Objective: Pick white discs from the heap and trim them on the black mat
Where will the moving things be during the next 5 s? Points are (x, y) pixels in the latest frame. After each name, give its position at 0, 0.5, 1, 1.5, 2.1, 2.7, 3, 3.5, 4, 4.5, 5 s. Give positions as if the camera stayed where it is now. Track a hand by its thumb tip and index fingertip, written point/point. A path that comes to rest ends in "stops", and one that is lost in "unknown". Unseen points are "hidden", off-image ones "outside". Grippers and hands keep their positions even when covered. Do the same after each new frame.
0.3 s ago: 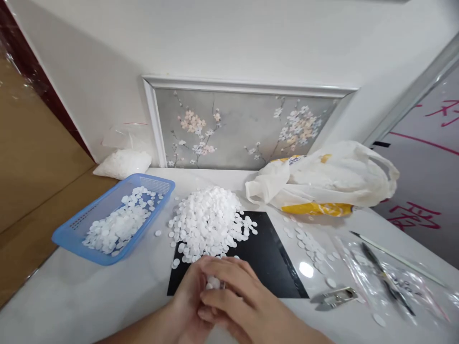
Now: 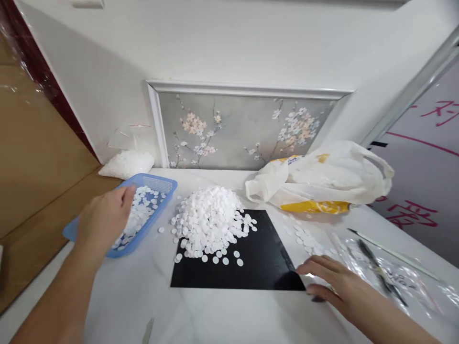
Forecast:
metal nail clipper: (318, 297) (282, 243) (245, 237) (280, 236) (246, 237) (245, 243) (245, 242) (245, 240) (246, 239) (247, 234) (255, 225)
white disc: hidden hidden hidden (242, 252) (238, 244) (240, 250) (240, 250) (241, 251) (241, 250) (238, 247) (241, 249)
left hand: (139, 190)/(132, 212) (191, 212)/(189, 224) (233, 249)/(241, 245) (246, 249)/(239, 240) (240, 239)/(241, 243) (245, 244)/(246, 251) (246, 244)/(246, 251) (246, 245)/(247, 252) (246, 247)/(244, 251) stops
right hand: (307, 281)/(297, 282) (281, 243)/(284, 257) (244, 252)/(242, 253) (261, 230)/(251, 241) (256, 249)/(241, 229) (256, 254)/(239, 237) (256, 254)/(239, 237) (257, 255)/(239, 238) (257, 256)/(240, 242) (258, 251)/(242, 235) (265, 246)/(249, 228)

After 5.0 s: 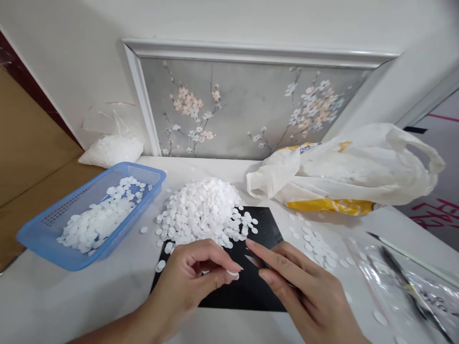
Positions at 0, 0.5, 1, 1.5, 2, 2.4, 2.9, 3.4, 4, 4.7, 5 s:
metal nail clipper: (255, 261) (252, 267) (254, 263) (276, 238) (297, 254) (318, 270) stops
white disc: (232, 273) (209, 253) hidden hidden hidden hidden hidden hidden hidden hidden hidden
white disc: (236, 277) (236, 277) (235, 272) (273, 248) hidden hidden hidden hidden hidden hidden hidden
left hand: (238, 271)/(239, 273) (218, 241)/(214, 262) (229, 248)/(231, 261) (204, 231)/(205, 244) (207, 248)/(215, 231) (218, 278)/(231, 254) (199, 244)/(207, 253) (191, 250)/(197, 264) (201, 283)/(197, 287) (210, 277)/(215, 282) (208, 280)/(211, 285)
right hand: (266, 269)/(245, 243) (246, 265)/(240, 272) (241, 270)/(243, 275) (273, 239)/(276, 252) (305, 248)/(299, 244) (273, 233)/(271, 237) (251, 263)/(252, 268) (232, 279)/(233, 275) (223, 287)/(217, 286) (235, 261)/(234, 261) (232, 275)/(229, 283)

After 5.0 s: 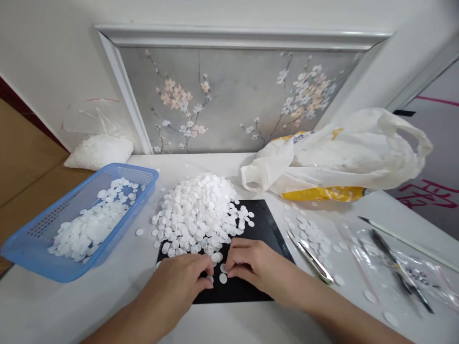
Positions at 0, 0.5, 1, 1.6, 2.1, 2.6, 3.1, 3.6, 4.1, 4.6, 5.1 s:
white disc: hidden (235, 261) (235, 261) (230, 261) (221, 273) (224, 274) (242, 246) hidden hidden hidden hidden
left hand: (206, 279)/(210, 283) (211, 271)/(206, 279) (206, 243)/(207, 248) (218, 270)/(216, 273) (219, 266)/(211, 286) (222, 276)/(215, 286) (200, 244)/(209, 256) (207, 261)/(218, 259) (199, 264)/(205, 274) (204, 277)/(214, 287) (202, 257)/(212, 269)
right hand: (230, 272)/(227, 281) (246, 241)/(235, 248) (243, 244)/(238, 253) (230, 265)/(228, 267) (220, 276)/(227, 264) (221, 273)/(227, 274) (248, 258)/(244, 249) (231, 271)/(227, 274) (232, 270)/(230, 272) (242, 275)/(237, 284) (231, 272)/(232, 273)

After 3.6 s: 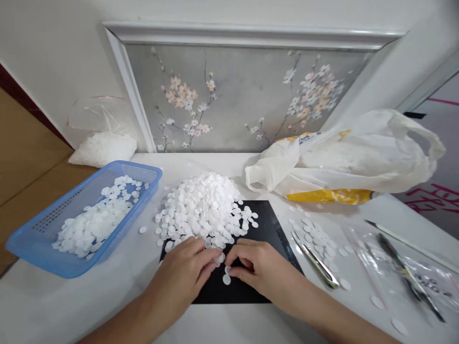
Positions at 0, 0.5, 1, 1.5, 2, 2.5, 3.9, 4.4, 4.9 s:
left hand: (211, 260)/(222, 259) (203, 263)/(208, 273) (207, 276)/(217, 286) (206, 256)/(216, 268) (210, 300)/(211, 304) (194, 245)/(194, 256) (205, 255)/(208, 264) (199, 260)/(202, 270) (206, 261)/(210, 270)
right hand: (235, 270)/(231, 274) (236, 269)/(234, 271) (246, 275)/(242, 284) (235, 272)/(236, 273) (246, 255)/(241, 255) (238, 274)/(239, 278) (230, 273)/(231, 274) (240, 265)/(233, 265) (234, 272)/(236, 275)

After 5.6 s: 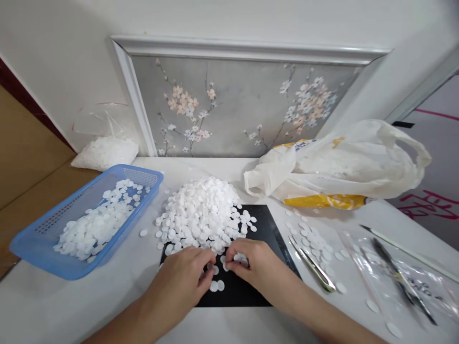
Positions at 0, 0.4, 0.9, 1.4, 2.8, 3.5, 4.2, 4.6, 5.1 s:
white disc: (214, 286) (214, 286) (214, 286) (214, 286) (214, 286) (214, 286) (215, 284) (221, 276) (217, 273)
white disc: (220, 285) (220, 285) (220, 285) (220, 285) (220, 285) (220, 285) (224, 281) (230, 271) (231, 266)
left hand: (210, 267)/(214, 271) (218, 266)/(223, 272) (217, 255)/(215, 268) (214, 253)/(210, 262) (205, 243)/(216, 250) (212, 261)/(220, 243) (214, 286)/(216, 293) (221, 274)/(222, 281) (220, 270)/(219, 274)
right hand: (232, 263)/(228, 269) (237, 262)/(233, 266) (237, 258)/(227, 265) (236, 249)/(239, 248) (236, 260)/(232, 259) (232, 242)/(232, 249) (233, 283)/(227, 289) (228, 267)/(237, 270) (224, 266)/(229, 264)

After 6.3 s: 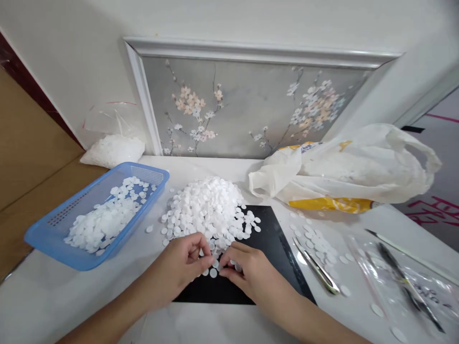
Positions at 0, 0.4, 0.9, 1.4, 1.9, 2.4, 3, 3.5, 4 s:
left hand: (214, 255)/(207, 262) (209, 276)/(211, 274) (205, 238)/(198, 248) (208, 239)/(214, 241) (225, 259)/(220, 277) (227, 263)/(224, 287) (221, 253)/(213, 272) (202, 271)/(204, 269) (206, 245)/(213, 257)
right hand: (226, 272)/(221, 276) (233, 261)/(234, 267) (231, 256)/(232, 257) (222, 263)/(218, 272) (220, 250)/(230, 262) (221, 259)/(213, 268) (222, 251)/(225, 259) (219, 252)/(214, 257) (240, 259)/(243, 278)

